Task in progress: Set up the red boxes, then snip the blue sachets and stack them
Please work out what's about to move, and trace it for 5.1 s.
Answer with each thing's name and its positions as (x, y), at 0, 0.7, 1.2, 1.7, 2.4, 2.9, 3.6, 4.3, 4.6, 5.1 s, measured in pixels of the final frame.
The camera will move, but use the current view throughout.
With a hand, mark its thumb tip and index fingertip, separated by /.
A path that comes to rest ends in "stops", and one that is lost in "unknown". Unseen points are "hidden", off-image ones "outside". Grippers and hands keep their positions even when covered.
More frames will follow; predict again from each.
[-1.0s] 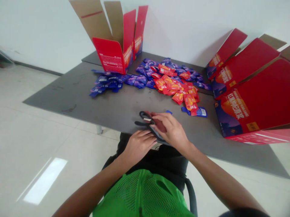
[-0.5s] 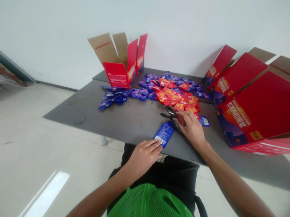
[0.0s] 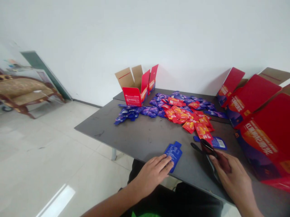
brown and gray tool with black loops: (213, 159) (213, 160) (212, 159) (211, 159) (212, 160) (212, 160) (212, 161) (212, 161) (210, 174) (214, 181)
blue sachet: (173, 156) (132, 101) (133, 105) (132, 105) hidden hidden hidden hidden hidden hidden
blue sachet: (215, 143) (215, 143) (215, 143) (215, 143) (215, 143) (215, 143) (215, 143) (215, 143) (215, 143) (195, 141)
left hand: (167, 174)/(173, 164) (129, 104)/(131, 102) (134, 105)/(135, 104) (136, 105)/(137, 103) (138, 106)/(139, 104) (134, 105)/(135, 105) (142, 110)/(141, 108) (175, 124)/(180, 120) (208, 145)/(206, 144) (230, 156)/(226, 146)

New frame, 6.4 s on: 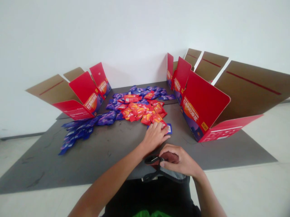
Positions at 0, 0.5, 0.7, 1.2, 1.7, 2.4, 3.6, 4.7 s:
brown and gray tool with black loops: (165, 165) (165, 165) (165, 165) (165, 165) (165, 165) (168, 166) (140, 155) (149, 135)
blue sachet: (167, 129) (163, 124) (162, 122) (162, 120) (161, 124) (156, 133) (143, 165) (145, 154)
red and orange sachet: (157, 119) (156, 115) (156, 113) (155, 110) stops
left hand: (169, 137)/(168, 127) (159, 129)/(159, 128) (157, 126)/(159, 125) (160, 124)/(156, 123) (160, 136)/(159, 131) (157, 158)/(158, 147) (143, 184)/(150, 175) (143, 183)/(148, 175)
right hand: (161, 164)/(160, 159) (161, 164)/(159, 159) (161, 164)/(159, 159) (161, 164)/(159, 159) (161, 165)/(160, 159) (164, 163)/(163, 158) (142, 155)/(140, 148) (148, 139)/(147, 134)

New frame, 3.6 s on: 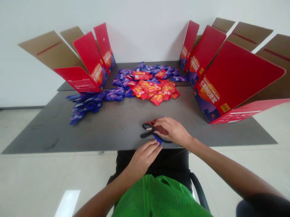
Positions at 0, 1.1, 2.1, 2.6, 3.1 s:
brown and gray tool with black loops: (155, 130) (163, 112) (162, 111) (161, 112) (159, 116)
blue sachet: (159, 138) (162, 129) stops
right hand: (157, 130)/(154, 124) (162, 116)/(162, 111) (162, 114)/(161, 109) (161, 115)/(160, 110) (160, 117)/(159, 113)

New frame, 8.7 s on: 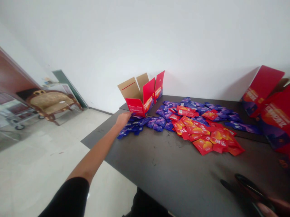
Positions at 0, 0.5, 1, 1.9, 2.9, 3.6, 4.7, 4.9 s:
brown and gray tool with black loops: hidden hidden (265, 214) outside outside (266, 215) (180, 193) (191, 165)
blue sachet: hidden hidden hidden hidden (156, 124) (205, 193) (193, 193) (193, 193)
left hand: (131, 115)/(133, 114) (136, 115)/(136, 114) (138, 122)/(138, 122) (170, 131)/(171, 131) (156, 124)/(154, 123) outside/(198, 200) outside/(190, 212) outside/(190, 210)

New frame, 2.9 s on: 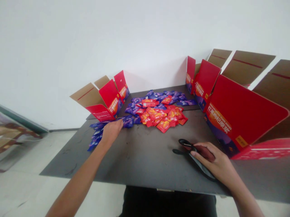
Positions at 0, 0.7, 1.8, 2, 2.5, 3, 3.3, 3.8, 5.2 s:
brown and gray tool with black loops: (197, 156) (196, 154) (146, 169) (153, 144) (154, 143) (153, 142) (150, 167) (150, 159) (150, 155)
blue sachet: (121, 122) (155, 160) (148, 163) stops
left hand: (122, 123)/(122, 122) (161, 187)/(160, 167) (158, 191)/(158, 179) (157, 190)/(158, 177) (157, 190)/(158, 179) stops
right hand: (193, 153)/(194, 147) (192, 153)/(194, 147) (147, 167)/(144, 160) (153, 147)/(152, 142) (153, 146)/(153, 141) (152, 145)/(152, 139) (150, 165)/(147, 159) (150, 159)/(148, 153) (150, 157)/(148, 151)

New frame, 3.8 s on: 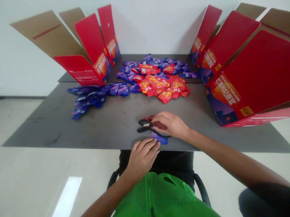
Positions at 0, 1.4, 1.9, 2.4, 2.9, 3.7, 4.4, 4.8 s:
brown and gray tool with black loops: (154, 127) (153, 123) (153, 122) (154, 125) (189, 114) (202, 125) (190, 121) (165, 113)
blue sachet: (160, 136) (160, 136) (160, 136) (160, 136) (159, 130) (160, 130) (165, 127) (163, 127)
left hand: (158, 151)/(160, 144) (157, 151)/(160, 144) (157, 151)/(160, 143) (157, 151)/(160, 144) (161, 123)/(156, 117) (171, 119)/(172, 116) (165, 157)/(166, 148) (158, 153)/(166, 147)
right hand: (154, 127)/(152, 121) (153, 124)/(151, 119) (153, 123)/(151, 118) (153, 127)/(150, 121) (188, 114)/(190, 107) (200, 123)/(203, 118) (187, 121)/(189, 114) (164, 115)/(163, 109)

